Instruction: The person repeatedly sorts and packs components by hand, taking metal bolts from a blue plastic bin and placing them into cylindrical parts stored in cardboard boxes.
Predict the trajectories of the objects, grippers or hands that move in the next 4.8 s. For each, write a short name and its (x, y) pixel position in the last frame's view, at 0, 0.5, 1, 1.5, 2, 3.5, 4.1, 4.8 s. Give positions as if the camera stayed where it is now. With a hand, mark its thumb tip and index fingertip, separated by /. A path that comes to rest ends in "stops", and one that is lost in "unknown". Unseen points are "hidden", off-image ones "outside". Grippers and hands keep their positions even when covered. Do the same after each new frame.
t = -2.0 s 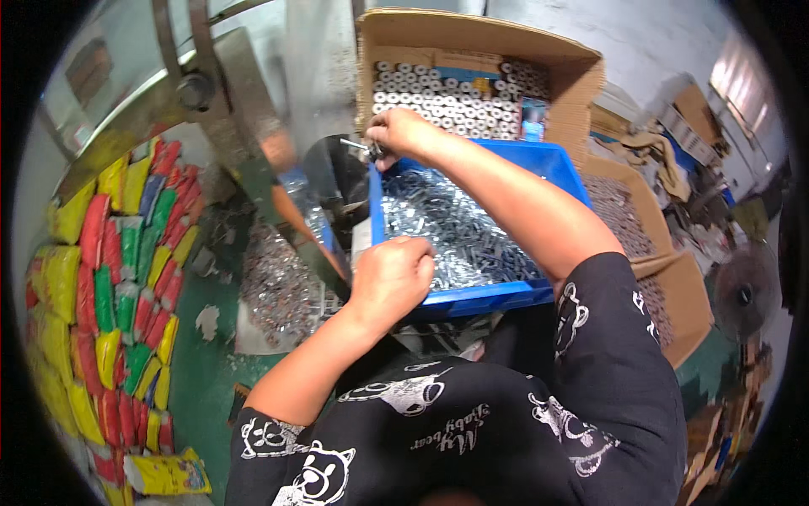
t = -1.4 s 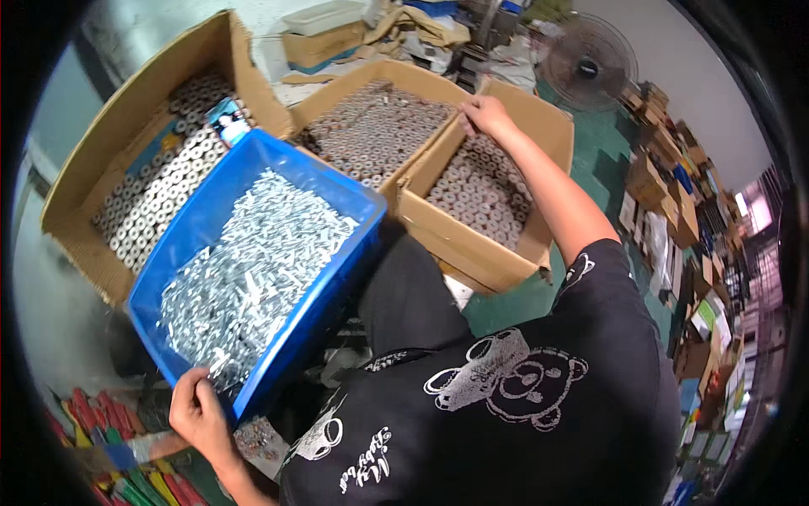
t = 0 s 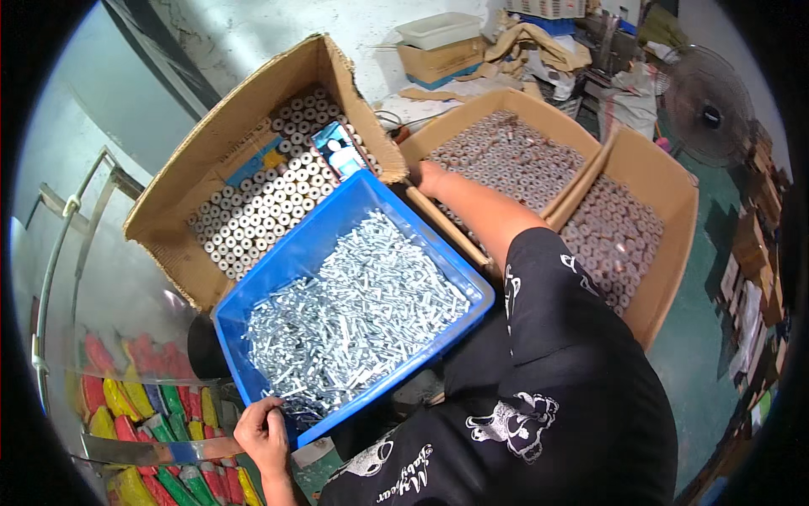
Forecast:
handful of metal bolts and cylindrical parts: hidden hidden hidden (460, 146) hidden hidden (374, 232) (376, 232)
left hand: (270, 411)/(274, 403) (272, 412)/(277, 406) (278, 410)/(282, 404) (286, 407)/(290, 399) (290, 408)/(294, 402) (279, 400)/(283, 393) (281, 405)/(285, 396) (284, 405)/(290, 398)
right hand: (412, 184)/(410, 178) (400, 176)/(401, 165) (435, 178)/(435, 166) (440, 134)/(442, 128) (296, 167)/(299, 167) (367, 259)/(356, 252) (374, 246)/(372, 240) (355, 229)/(359, 232)

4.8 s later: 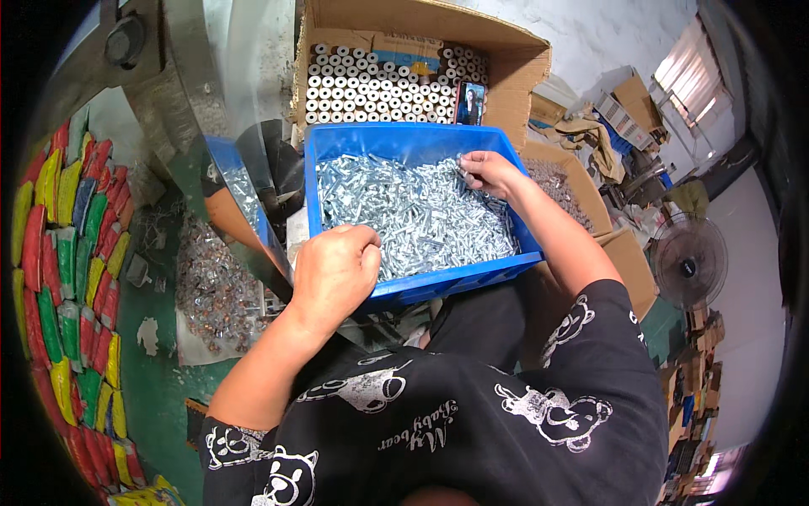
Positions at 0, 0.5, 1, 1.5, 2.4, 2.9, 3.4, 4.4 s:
handful of metal bolts and cylindrical parts: (471, 176) (442, 165) (410, 155) (348, 125) hidden hidden hidden hidden
handful of metal bolts and cylindrical parts: hidden hidden hidden hidden hidden (577, 225) (542, 189) (312, 81)
left hand: (366, 246)/(373, 244) (366, 246)/(371, 244) (364, 245)/(369, 244) (366, 245)/(369, 242) (335, 241)/(343, 239) (337, 247)/(341, 244) (350, 254)/(356, 251) (357, 251)/(362, 249)
right hand: (459, 162)/(456, 168) (419, 169)/(416, 168) (412, 162)/(414, 163) (346, 117)/(337, 112) (577, 300)/(575, 301) (575, 209)/(567, 208) (540, 172)/(533, 175) (308, 86)/(304, 82)

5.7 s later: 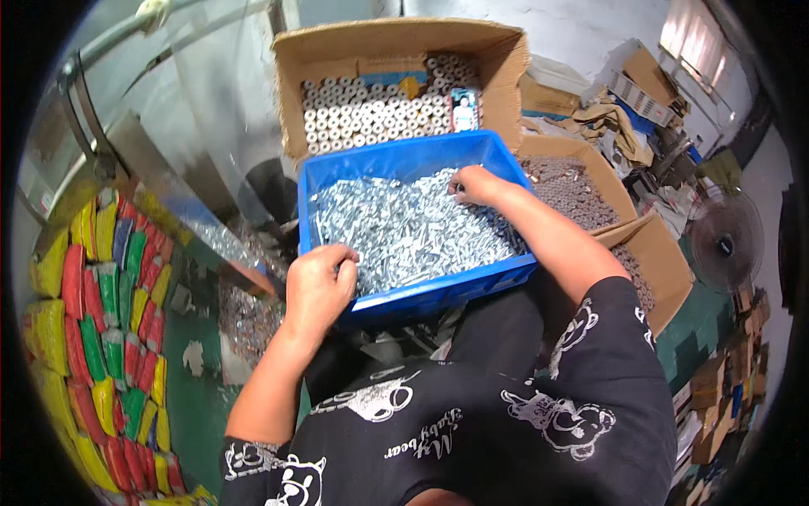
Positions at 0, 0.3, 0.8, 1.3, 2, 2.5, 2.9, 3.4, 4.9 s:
handful of metal bolts and cylindrical parts: (458, 188) (456, 198) (470, 180) (451, 193) (456, 166) (418, 166) (383, 167) (342, 167) hidden
left hand: (344, 261)/(352, 256) (347, 263)/(354, 258) (350, 264)/(358, 260) (349, 266)/(358, 261) (348, 264)/(356, 264) (350, 265)/(356, 262) (356, 265)/(362, 262) (355, 265)/(359, 265) (327, 270)/(335, 266)
right hand: (457, 201)/(453, 191) (458, 208)/(449, 199) (456, 171)/(456, 175) (453, 207)/(450, 196) (453, 154)/(446, 157) (423, 188)/(424, 187) (369, 157)/(370, 170) (328, 152)/(325, 166) (628, 265)/(623, 259)

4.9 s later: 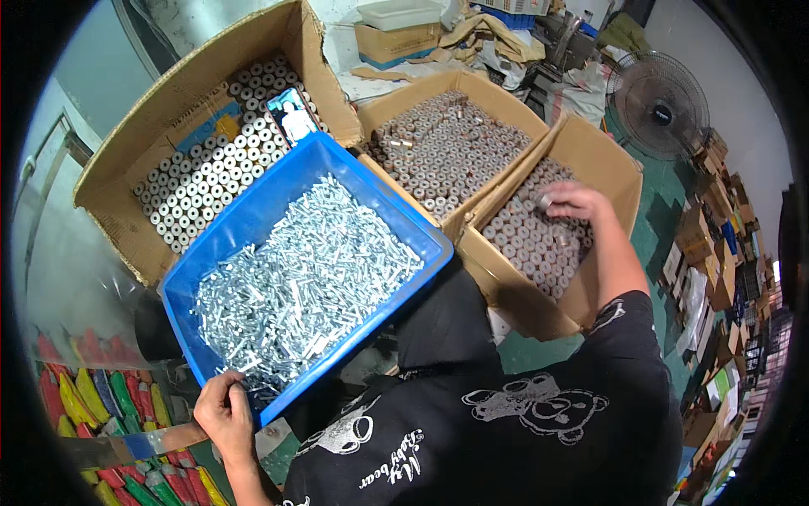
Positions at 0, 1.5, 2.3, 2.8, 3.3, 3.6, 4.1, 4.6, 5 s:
handful of metal bolts and cylindrical parts: (545, 202) hidden (243, 229) (328, 227) (315, 232) (307, 235) (294, 241) (303, 245) (240, 269)
right hand: (565, 190)/(558, 185) (241, 136)/(244, 134) (254, 246)/(239, 231) (339, 245)/(328, 229) (316, 192)/(318, 196) (289, 217)/(292, 214) (294, 257)/(298, 242) (305, 261)/(307, 249) (219, 267)/(236, 264)

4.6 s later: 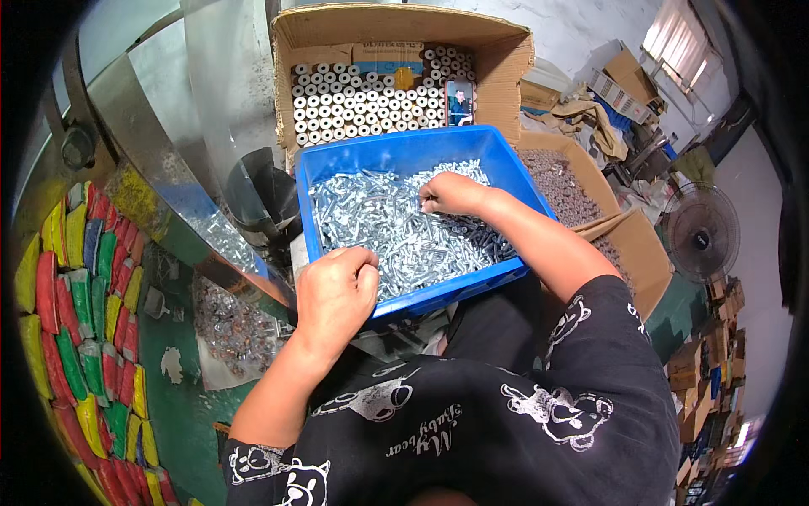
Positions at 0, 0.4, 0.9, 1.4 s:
handful of metal bolts and cylindrical parts: (429, 200) (417, 177) (315, 149) hidden
left hand: (365, 265)/(371, 264) (363, 266)/(368, 262) (366, 265)/(369, 261) (474, 251)/(511, 245)
right hand: (425, 213)/(428, 205) (399, 165)/(416, 172) (321, 138)/(316, 142) (608, 236)/(604, 241)

